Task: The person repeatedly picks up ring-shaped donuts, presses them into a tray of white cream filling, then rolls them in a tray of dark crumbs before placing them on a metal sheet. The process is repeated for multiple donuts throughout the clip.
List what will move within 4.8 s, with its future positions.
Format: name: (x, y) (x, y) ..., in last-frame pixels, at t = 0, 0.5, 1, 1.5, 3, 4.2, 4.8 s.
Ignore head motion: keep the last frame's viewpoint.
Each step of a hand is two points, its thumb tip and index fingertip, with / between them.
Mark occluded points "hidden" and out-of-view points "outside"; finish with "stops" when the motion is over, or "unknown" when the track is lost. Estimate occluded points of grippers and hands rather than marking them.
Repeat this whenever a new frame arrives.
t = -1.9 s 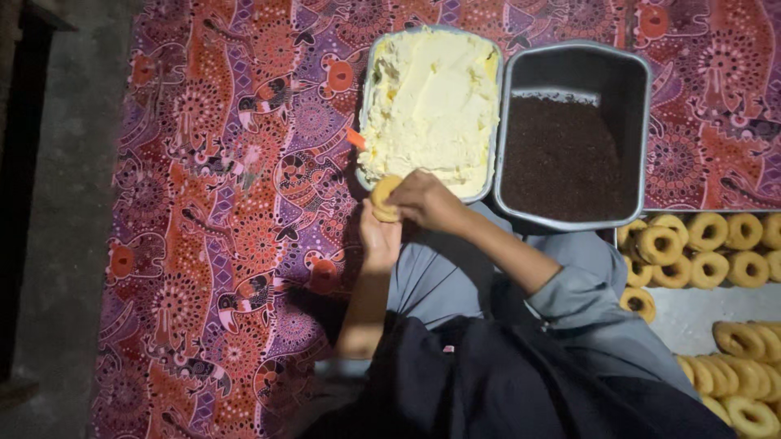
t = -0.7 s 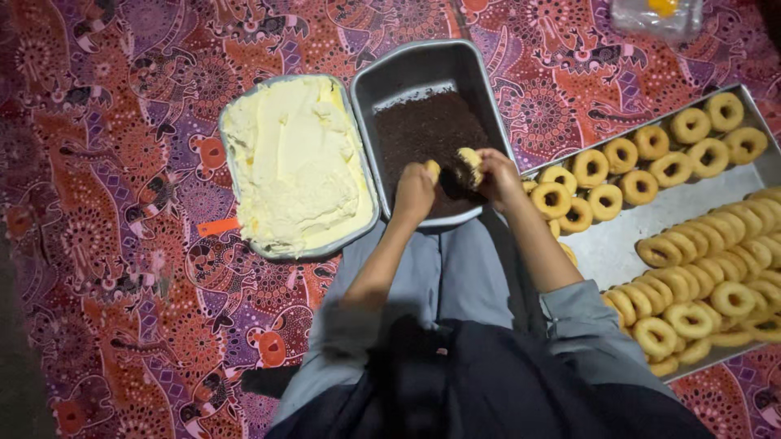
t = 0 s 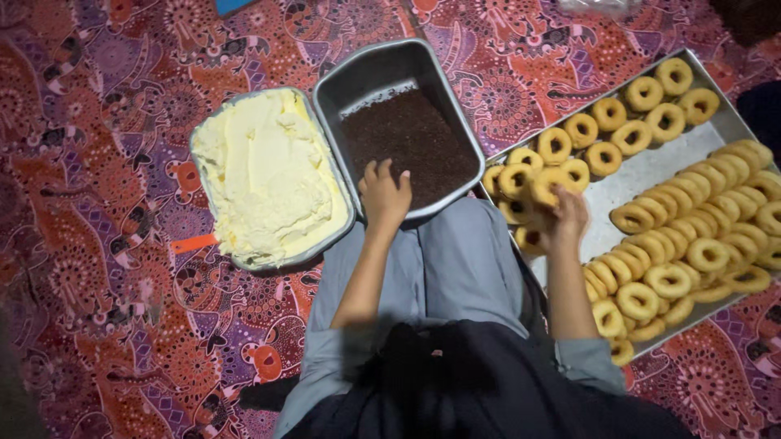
golden ring donut: (552, 185) (556, 227) stops
golden ring donut: hidden hidden (590, 167) (339, 236) (284, 262) (440, 157) (585, 206)
golden ring donut: hidden hidden (570, 176) (329, 246) (277, 267) (436, 171) hidden
left hand: (407, 175)/(389, 162) (416, 185)/(408, 187) (451, 205)/(435, 182) (321, 248)/(321, 233) (262, 273)/(276, 250) (404, 172)/(406, 167) (398, 195)/(379, 172)
right hand: (564, 192)/(564, 191) (599, 214)/(617, 214) (556, 179)/(589, 153) (341, 229)/(343, 223) (295, 270)/(282, 262) (448, 158)/(447, 148) (587, 202)/(601, 206)

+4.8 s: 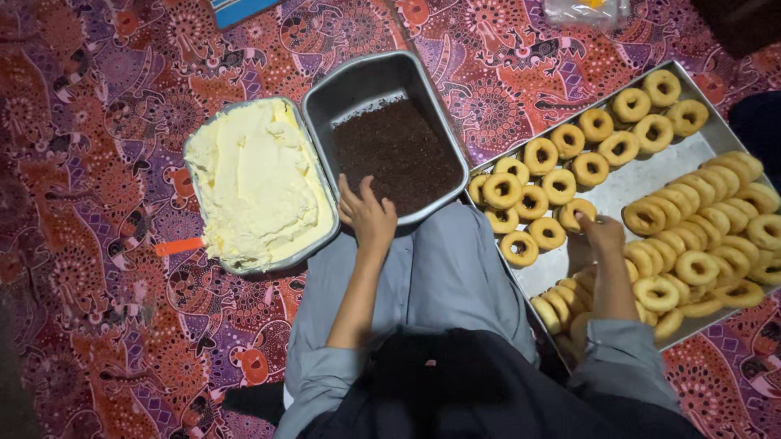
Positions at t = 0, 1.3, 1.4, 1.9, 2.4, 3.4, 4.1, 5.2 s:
golden ring donut: hidden (333, 264) (310, 270) (266, 266) (263, 244) (418, 170) (387, 175) (605, 209)
golden ring donut: hidden (323, 276) (307, 276) (277, 281) (275, 269) (378, 186) (380, 189) hidden
left hand: (386, 202)/(367, 179) (304, 268)/(314, 250) (289, 271)/(290, 267) (253, 284)/(268, 261) (256, 281)/(266, 261) (380, 196)/(375, 196) (367, 187)/(380, 173) (397, 193)/(351, 166)
right hand: (577, 212)/(592, 216) (315, 270)/(314, 258) (305, 295)/(302, 277) (264, 274)/(251, 264) (266, 258)/(257, 252) (416, 169)/(418, 162) (389, 173)/(407, 147) (643, 188)/(658, 193)

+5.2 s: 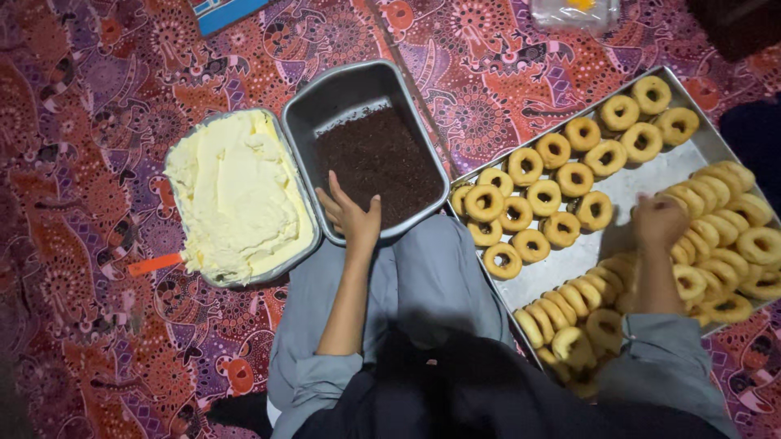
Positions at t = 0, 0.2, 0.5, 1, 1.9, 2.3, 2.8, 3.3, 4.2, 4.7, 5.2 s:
golden ring donut: hidden hidden (629, 185) (330, 292) (232, 248) (222, 270) (256, 255) (405, 178) (465, 179) (618, 197) (612, 202)
golden ring donut: hidden hidden (615, 185) (325, 292) (257, 295) (254, 289) (272, 270) (368, 191) (459, 191) hidden hidden
left hand: (378, 199)/(329, 173) (373, 200)/(328, 178) (390, 216)/(387, 202) (306, 289)/(323, 268) (228, 312)/(248, 282) (230, 307)/(246, 279) (249, 280)/(266, 257) (372, 208)/(365, 197) (362, 200)/(341, 185) (362, 202)/(343, 185) (366, 204)/(348, 189)
right hand: (635, 193)/(650, 197) (650, 201)/(668, 190) (606, 184)/(646, 165) (324, 291)/(323, 276) (247, 263)/(235, 255) (244, 283)/(229, 274) (269, 275)/(258, 266) (411, 172)/(409, 172) (472, 196)/(472, 179) (627, 189)/(630, 192) (664, 194)/(686, 181)

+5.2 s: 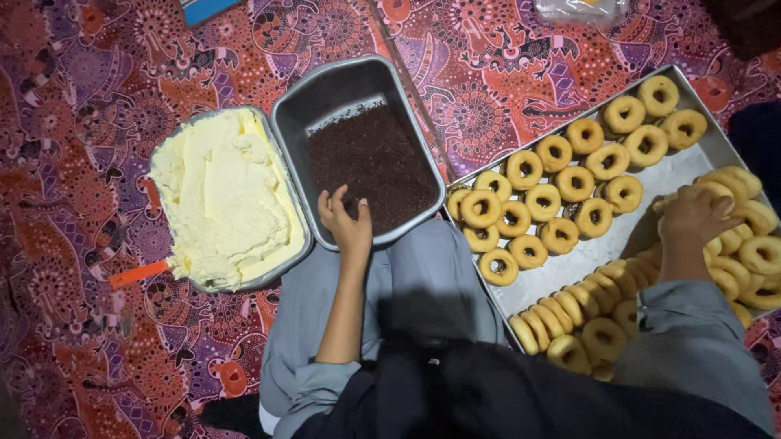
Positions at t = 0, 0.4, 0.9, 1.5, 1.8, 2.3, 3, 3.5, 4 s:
golden ring donut: hidden (427, 246) (246, 325) (157, 356) (166, 298) (160, 328) (357, 197) (306, 212) (565, 192)
golden ring donut: hidden (425, 234) (276, 293) (246, 313) (246, 302) (241, 304) (357, 206) (334, 211) (562, 194)
left hand: (364, 203)/(344, 187) (403, 239)/(423, 227) (261, 299)/(284, 276) (220, 317)/(236, 291) (217, 317)/(237, 289) (211, 314)/(229, 284) (357, 222)/(350, 209) (335, 208)/(350, 194) (363, 225)/(337, 195)
right hand: (675, 194)/(698, 182) (451, 259)/(477, 228) (280, 333)/(270, 311) (229, 322)/(216, 311) (229, 279)/(218, 269) (233, 295)/(222, 285) (392, 191)/(390, 183) (339, 216)/(337, 192) (568, 193)/(576, 189)

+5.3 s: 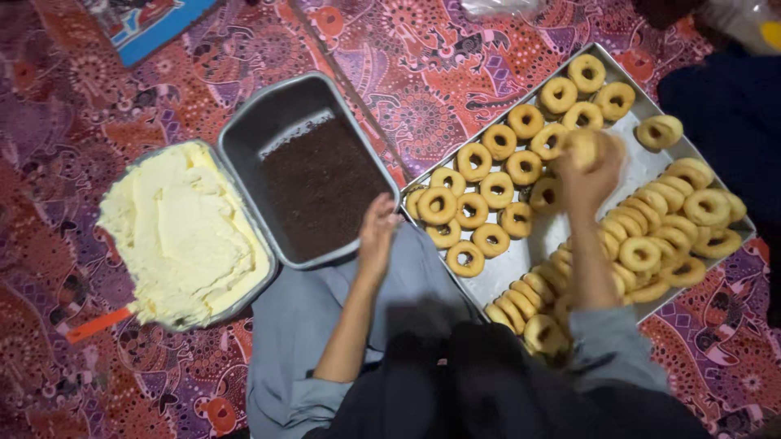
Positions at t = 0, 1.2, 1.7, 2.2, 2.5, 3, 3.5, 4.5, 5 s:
golden ring donut: (589, 149) (183, 350) (177, 331) (203, 317) (304, 216) (335, 206) (321, 206) (467, 192) (467, 192)
golden ring donut: (576, 151) (212, 348) (217, 336) (212, 331) (269, 277) (309, 220) (314, 222) hidden hidden
golden ring donut: (664, 130) (664, 130) (664, 130) (664, 130) (664, 130) (664, 130) (664, 130) (652, 134) (676, 184)
golden ring donut: (653, 134) (653, 134) (653, 134) (653, 134) (653, 134) (653, 134) (653, 134) (640, 137) (653, 190)
left hand: (387, 215)/(382, 194) (184, 358)/(196, 333) (190, 350)/(205, 323) (188, 345)/(203, 315) (251, 286)/(264, 266) (299, 220)/(308, 213) (298, 225)/(306, 212) (300, 219)/(293, 208) (311, 215)/(303, 205)
right hand: (555, 158)/(591, 140) (189, 355)/(175, 348) (191, 337)/(182, 332) (216, 342)/(192, 338) (288, 225)/(296, 218) (342, 208)/(331, 195) (317, 214)/(327, 194) (622, 140)/(652, 120) (665, 178)/(666, 176)

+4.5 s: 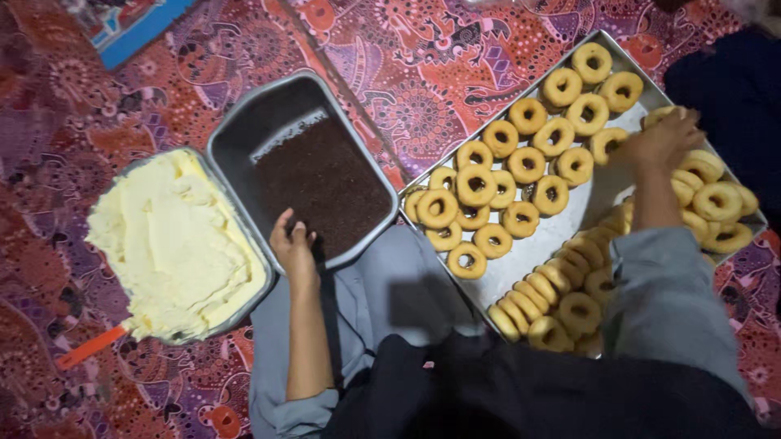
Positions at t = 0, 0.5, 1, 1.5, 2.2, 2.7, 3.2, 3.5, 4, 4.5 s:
golden ring donut: (669, 118) (695, 171) (631, 255) (213, 340) (157, 366) (156, 353) (322, 221) (345, 200) (288, 223) (582, 162)
golden ring donut: (655, 122) (670, 177) (615, 260) (239, 353) (192, 362) (170, 364) (255, 257) (304, 237) (268, 249) (573, 179)
left hand: (300, 224)/(292, 212) (311, 220)/(302, 209) (344, 271)/(343, 258) (227, 331)/(238, 316) (185, 357)/(200, 324) (170, 362)/(185, 327) (264, 250)/(266, 240) (324, 234)/(320, 231) (289, 225)/(298, 210) (312, 235)/(292, 219)
right hand: (640, 130)/(673, 107) (685, 170)/(686, 167) (598, 256)/(636, 237) (237, 336)/(230, 317) (189, 353)/(174, 348) (191, 359)/(169, 357) (322, 229)/(318, 220) (355, 195)/(348, 189) (285, 231)/(279, 204) (593, 170)/(590, 167)

